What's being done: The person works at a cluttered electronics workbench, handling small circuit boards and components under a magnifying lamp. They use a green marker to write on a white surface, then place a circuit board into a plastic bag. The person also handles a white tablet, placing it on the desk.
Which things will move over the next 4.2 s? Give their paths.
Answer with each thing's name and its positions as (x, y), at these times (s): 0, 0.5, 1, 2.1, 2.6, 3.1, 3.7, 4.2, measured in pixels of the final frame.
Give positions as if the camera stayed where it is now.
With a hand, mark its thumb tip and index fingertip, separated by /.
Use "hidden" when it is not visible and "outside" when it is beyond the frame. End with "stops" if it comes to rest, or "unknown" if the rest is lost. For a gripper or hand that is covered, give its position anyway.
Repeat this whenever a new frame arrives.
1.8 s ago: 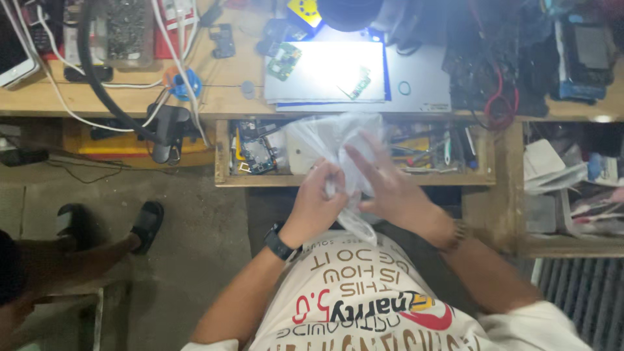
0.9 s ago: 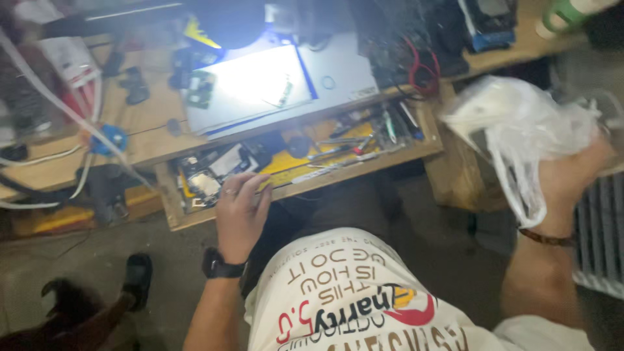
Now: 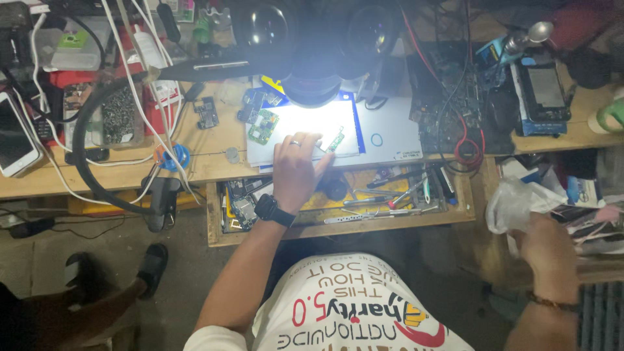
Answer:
white plastic bag: (519, 203) (527, 217) stops
small green circuit board: (335, 141) (317, 134) (321, 129) hidden hidden hidden hidden (329, 120)
left hand: (331, 158)/(321, 139) (312, 136)/(310, 132) (303, 127)/(304, 125) unknown
right hand: (515, 224)/(527, 217) (405, 184)/(408, 168) (330, 136)/(340, 115) unknown

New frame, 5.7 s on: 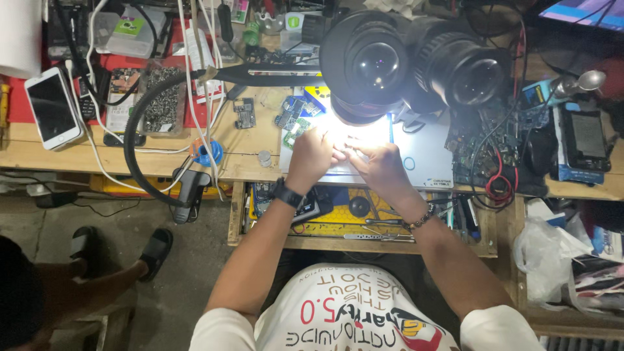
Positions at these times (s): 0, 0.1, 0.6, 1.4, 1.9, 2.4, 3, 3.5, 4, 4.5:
small dark flat component: hidden hidden hidden hidden hidden hidden (360, 140) (374, 151) hidden hidden
left hand: (333, 133)/(334, 145) (333, 131)/(335, 146) (331, 136)/(336, 144) (338, 143)/(338, 148) (337, 137)/(333, 147) (332, 141)/(332, 146) (329, 140)/(330, 146) (321, 132)/(324, 135) (332, 146)/(332, 141) (337, 162)/(327, 141)
right hand: (349, 153)/(347, 141) (348, 155)/(347, 144) (345, 162)/(345, 153) (348, 160)/(350, 151) (346, 156)/(342, 149) (337, 163)/(337, 152) (370, 142)/(371, 143) (386, 154)/(383, 150) (388, 186)/(389, 178) (358, 148)/(351, 138)

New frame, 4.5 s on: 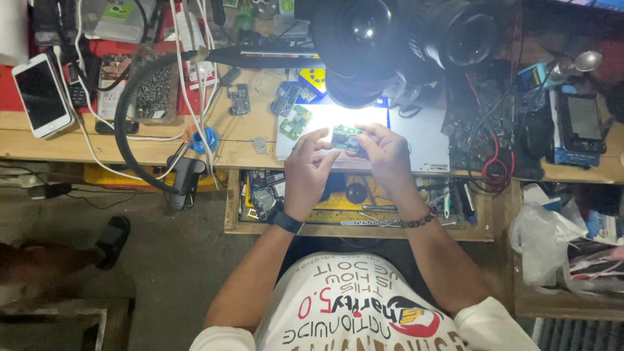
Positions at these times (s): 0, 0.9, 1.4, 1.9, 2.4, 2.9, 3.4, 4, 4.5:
left hand: (339, 152)/(328, 131) (337, 152)/(326, 128) (338, 154)/(327, 132) (337, 156)/(327, 134) (339, 154)/(328, 134) (341, 151)/(330, 130) (332, 141)/(323, 118) (341, 147)/(329, 124) (341, 146)/(328, 126)
right hand: (360, 138)/(353, 127) (346, 148)/(345, 136) (346, 154)/(345, 144) (353, 150)/(353, 139) (344, 152)/(348, 134) (353, 144)/(352, 137) (424, 202)/(414, 193) (437, 203)/(429, 200) (447, 199)/(445, 191)

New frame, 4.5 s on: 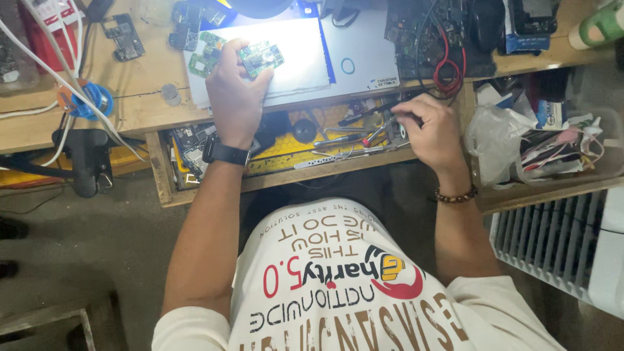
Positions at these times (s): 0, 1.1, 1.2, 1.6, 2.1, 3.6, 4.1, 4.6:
small green circuit board: (260, 59) (263, 57) (265, 62) (270, 67) (267, 62) (276, 62) stops
thin metal hand tool: (361, 153) (362, 157) (370, 156) (331, 89) (292, 68) (283, 69) stops
left hand: (270, 70)/(247, 45) (271, 71)/(247, 45) (272, 77)/(246, 51) (275, 82)/(250, 49) (265, 78)/(257, 57) (266, 77)/(267, 74) stops
right hand: (399, 117)/(395, 108) (377, 156)/(379, 152) (385, 154)/(389, 150) (355, 98)/(345, 86) (312, 92)/(291, 68) (300, 107)/(288, 73) (304, 91)/(288, 67) (304, 95)/(289, 71)

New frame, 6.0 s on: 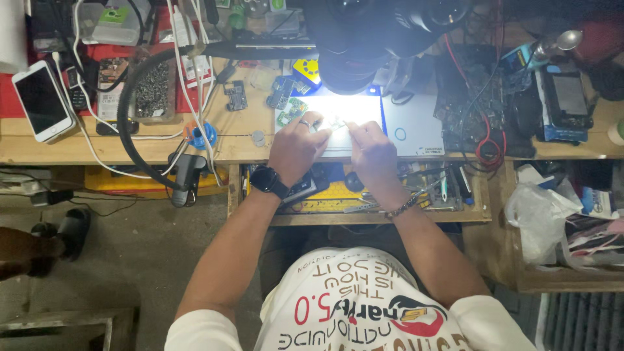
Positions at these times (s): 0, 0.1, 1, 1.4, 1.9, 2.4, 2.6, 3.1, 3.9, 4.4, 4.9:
small green circuit board: (333, 124) (333, 123) (333, 120) (333, 119) (332, 118) (328, 106) (329, 107) (329, 106) hidden hidden hidden
left hand: (324, 138)/(327, 134) (324, 138)/(328, 133) (325, 135)/(323, 128) (325, 135)/(323, 130) (326, 134)/(324, 128) (322, 124)/(323, 114) (321, 123)/(324, 112) (321, 122)/(324, 112) (322, 128)/(323, 121) (323, 127)/(324, 119) (323, 128)/(322, 125)
right hand: (353, 137)/(347, 122) (355, 134)/(349, 120) (367, 131)/(361, 120) (353, 128)/(346, 117) (356, 125)/(351, 117) (357, 127)/(355, 125) (356, 128)/(356, 127) (356, 128)/(356, 128) (354, 139)/(352, 131) (352, 139)/(353, 135) (352, 142)/(355, 140)

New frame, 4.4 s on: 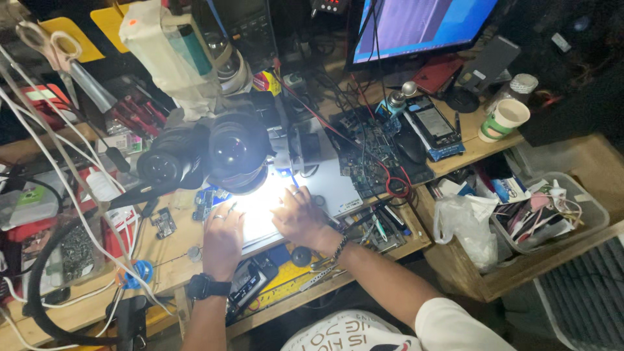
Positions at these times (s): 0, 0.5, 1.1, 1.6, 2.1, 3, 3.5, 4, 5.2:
left hand: (243, 217)/(241, 209) (244, 217)/(242, 214) (244, 219)/(243, 216) (245, 219)/(244, 216) (241, 221)/(241, 217) (239, 220)/(239, 215) (240, 219)/(238, 213) (240, 217)/(240, 209) (228, 234)/(217, 215)
right hand: (273, 217)/(273, 212) (274, 219)/(276, 217) (272, 220)/(275, 219) (273, 220)/(273, 215) (271, 223)/(273, 221) (273, 220)/(277, 220) (272, 218)/(274, 217) (273, 214)/(277, 213) (264, 225)/(268, 220)

